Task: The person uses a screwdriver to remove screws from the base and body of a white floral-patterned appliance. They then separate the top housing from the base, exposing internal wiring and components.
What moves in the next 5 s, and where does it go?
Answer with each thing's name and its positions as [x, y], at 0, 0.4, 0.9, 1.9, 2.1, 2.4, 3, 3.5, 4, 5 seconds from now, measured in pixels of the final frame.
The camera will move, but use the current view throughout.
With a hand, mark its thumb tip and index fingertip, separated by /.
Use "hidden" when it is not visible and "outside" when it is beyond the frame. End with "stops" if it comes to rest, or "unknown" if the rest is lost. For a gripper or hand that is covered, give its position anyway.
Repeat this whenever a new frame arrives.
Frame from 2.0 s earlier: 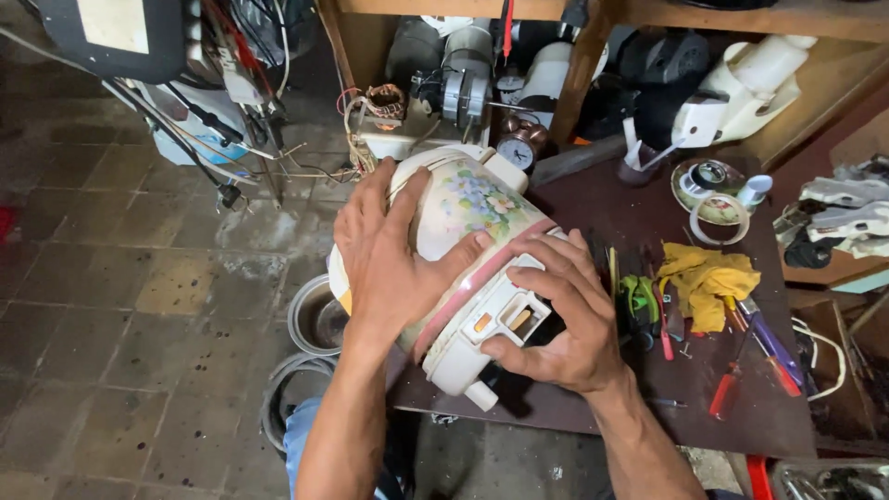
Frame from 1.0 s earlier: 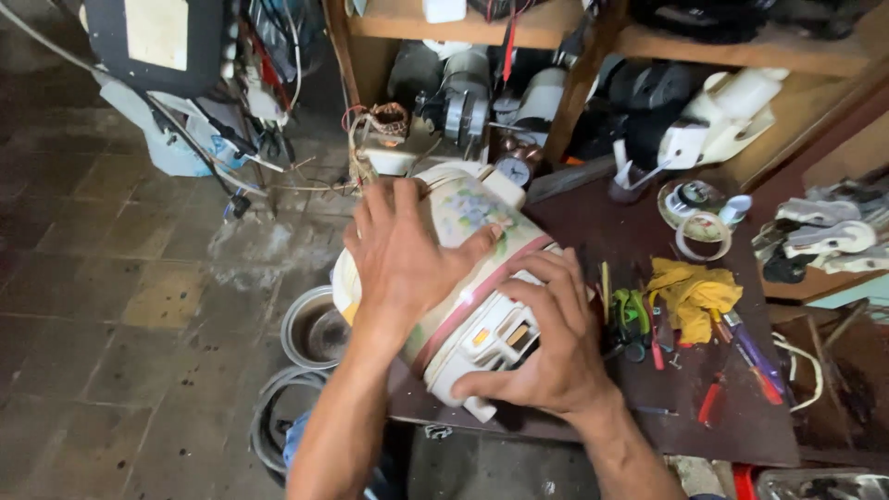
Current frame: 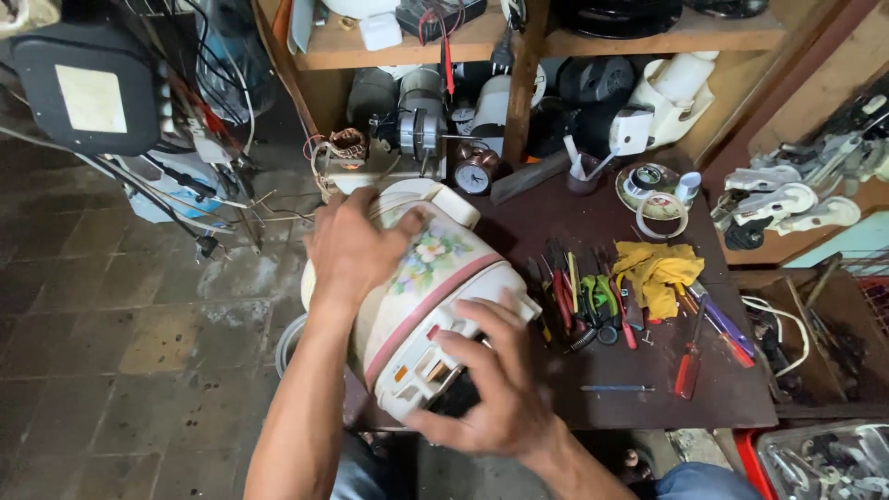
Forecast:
floral rice cooker body: [410, 271] [380, 288] [400, 295] [420, 288] [414, 288] [408, 290] [397, 285] stops
white rice cooker base: [447, 342] [423, 370] [447, 377] [462, 372] [453, 375] stops
yellow cloth: [657, 272] [657, 272] [657, 272] [657, 272] [657, 272] [657, 272] [655, 260] [663, 235] stops
red-handled pliers: [560, 289] [560, 289] [560, 289] [560, 289] [560, 289] [560, 289] [560, 289] [560, 289] [561, 277] [637, 251]
left hand: [417, 212]/[379, 194] [356, 255]/[310, 228] [355, 257]/[325, 253] [395, 245]/[348, 223] [387, 261]/[346, 235] [367, 258]/[340, 235] [355, 263]/[327, 238] stops
right hand: [408, 419]/[438, 338] [527, 332]/[491, 317] [550, 336]/[522, 306] [660, 362]/[677, 357] [686, 353]/[691, 359] [679, 370]/[696, 347] [665, 303]/[651, 274] [686, 235]/[688, 219] [552, 308]/[570, 302] [667, 256]/[657, 258]

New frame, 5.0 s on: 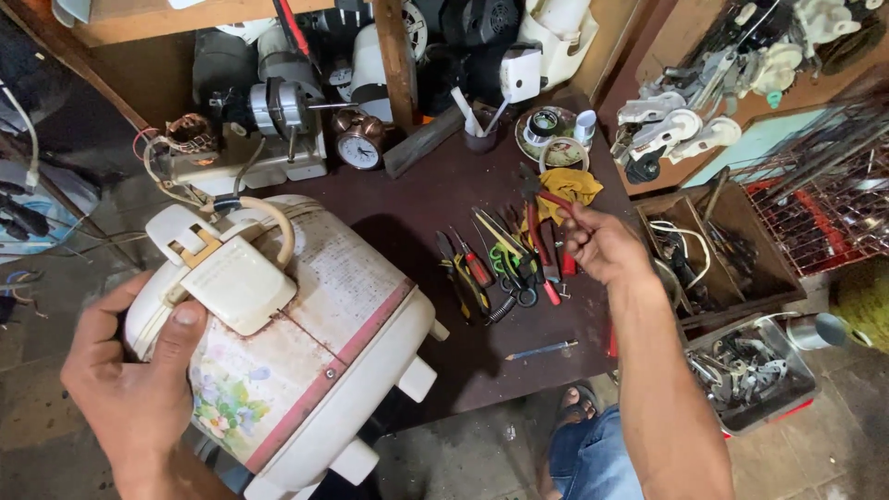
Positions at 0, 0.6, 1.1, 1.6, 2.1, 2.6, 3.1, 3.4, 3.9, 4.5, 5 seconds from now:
floral rice cooker body: [264, 319] [259, 320] [258, 317] [257, 318] [255, 317] [262, 318] [283, 308] [289, 312] [284, 299] stops
yellow cloth: [569, 189] [569, 189] [557, 193] [598, 146] [607, 130] [502, 195] stops
orange-handled screwdriver: hidden hidden hidden hidden hidden hidden [607, 253] [678, 227] [448, 318] [423, 295] [436, 289]
red-handled pliers: [542, 208] [547, 248] stops
left hand: [191, 311]/[146, 280] [186, 307]/[145, 281] [186, 309]/[144, 281] [185, 305]/[144, 279] [186, 309]/[141, 280] [188, 303]/[150, 279] [208, 293]/[170, 266] [217, 289]/[177, 264] [232, 274]/[183, 250] stops
right hand: [572, 207]/[564, 211] [563, 220]/[570, 218] [558, 201]/[560, 193] [642, 156]/[638, 155] [643, 152]/[644, 132] [597, 251]/[593, 243] [597, 265]/[611, 282] [646, 217]/[667, 202] [461, 331]/[533, 225] [433, 305]/[471, 233] [448, 294]/[489, 229]

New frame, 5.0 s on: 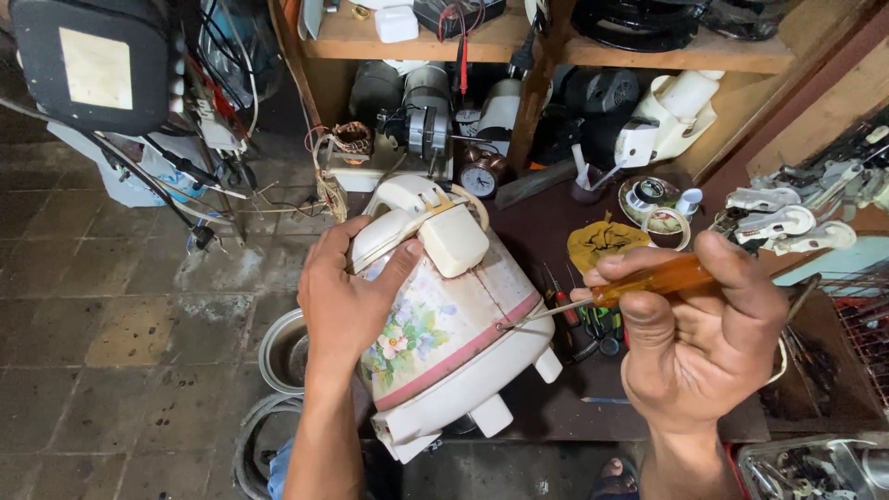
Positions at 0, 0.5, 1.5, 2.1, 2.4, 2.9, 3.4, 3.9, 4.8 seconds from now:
orange-handled screwdriver: [639, 285] [595, 290] [539, 300] [611, 281] [618, 281] [629, 270] [624, 263] [615, 276] [625, 284]
small metal screw: [500, 326] [501, 323] [508, 310] [510, 314] [505, 319] stops
left hand: [413, 247]/[371, 221] [412, 248]/[368, 221] [413, 247]/[372, 221] [411, 249]/[370, 222] [411, 248]/[367, 222] [406, 245]/[369, 223] [377, 237]/[369, 223] stops
right hand: [645, 291]/[711, 244] [654, 283]/[653, 249] [656, 255]/[639, 259] [654, 310]/[648, 250] [686, 294]/[664, 239] [688, 271]/[690, 209] [670, 264]/[692, 204] [661, 297]/[674, 217] [655, 292]/[684, 230]

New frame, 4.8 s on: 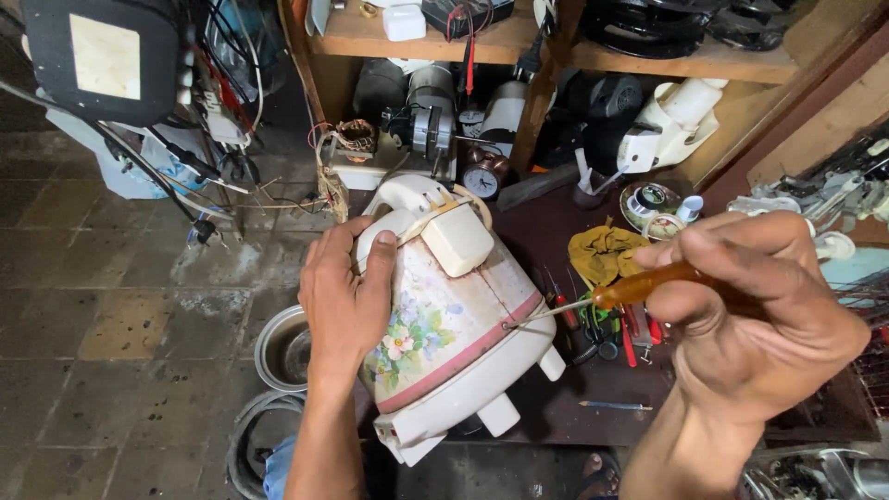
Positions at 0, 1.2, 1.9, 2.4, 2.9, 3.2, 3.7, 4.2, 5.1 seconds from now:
orange-handled screwdriver: [635, 289] [631, 298] [637, 303] [644, 298] [649, 285] [648, 296] [646, 290] [643, 293] [654, 272]
right hand: [665, 298]/[695, 237] [683, 308]/[699, 251] [681, 306]/[710, 254] [680, 312]/[709, 261] [701, 282]/[723, 234] [683, 313]/[711, 269] [687, 287]/[721, 247] [693, 298]/[719, 257] [667, 288]/[761, 219]

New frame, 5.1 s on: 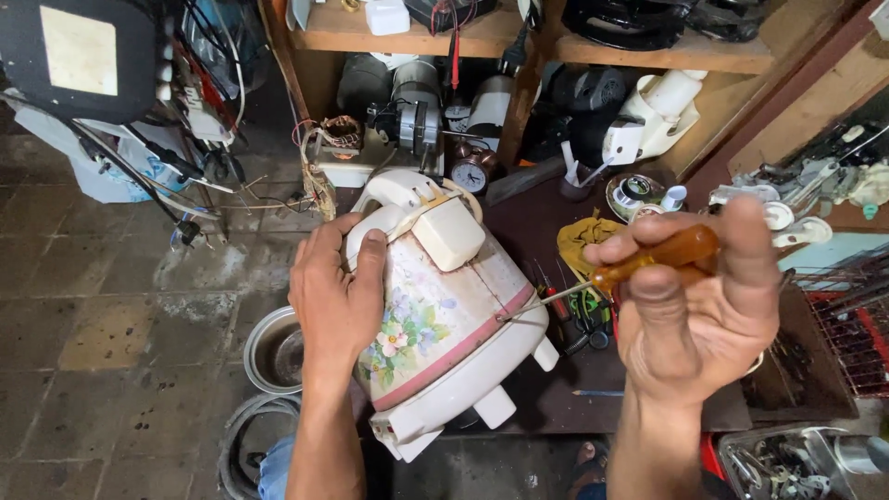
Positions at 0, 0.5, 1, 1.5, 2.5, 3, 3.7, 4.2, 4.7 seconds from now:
white rice cooker base: [468, 371] [466, 370] [468, 370] [468, 374] [466, 373] [473, 371] [475, 368] [489, 358] [502, 408]
orange-handled screwdriver: [642, 261] [684, 340] [638, 340] [561, 281] [695, 318] [665, 330] stops
left hand: [371, 238]/[363, 221] [369, 239]/[362, 220] [369, 240]/[361, 220] [369, 238]/[356, 219] [358, 240]/[346, 221] [372, 247]/[360, 223] [425, 252]/[370, 210] [419, 236]/[363, 204] [430, 245]/[371, 211]
right hand: [655, 277]/[744, 205] [567, 305]/[548, 263] [584, 292]/[558, 296] [544, 294]/[542, 287] [689, 320]/[695, 334] [657, 350]/[663, 362] [483, 392]/[507, 435] [513, 385]/[521, 432] [519, 466]/[528, 457]

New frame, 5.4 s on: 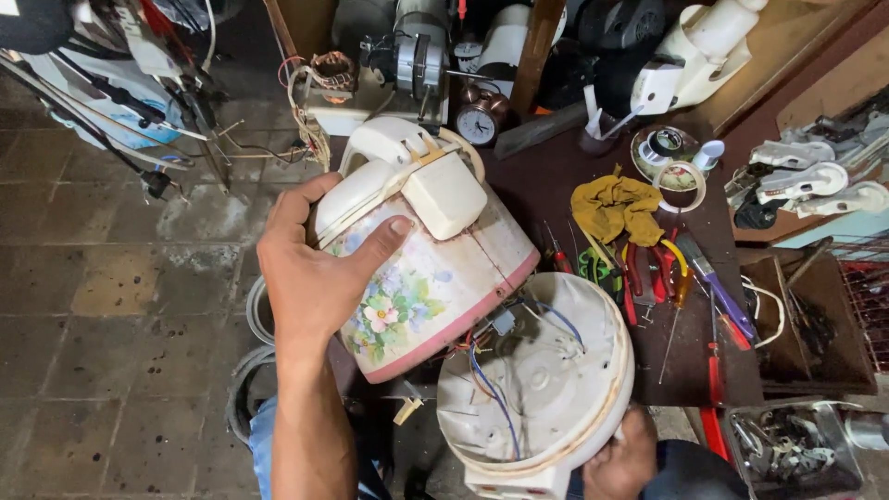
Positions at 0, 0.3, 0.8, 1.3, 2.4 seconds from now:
floral rice cooker body: [417, 253] [414, 251] [411, 248] [414, 244] [395, 261]
white rice cooker base: [535, 382] [535, 374] [534, 387] [522, 388] [513, 421]
left hand: [397, 222]/[340, 182] [393, 221]/[336, 180] [392, 219]/[337, 181] [391, 221]/[339, 179] [324, 255]/[296, 207]
right hand: [636, 414]/[615, 435] [637, 391]/[616, 402] [620, 398]/[608, 393] [616, 392]/[609, 337] [590, 419]/[590, 344]

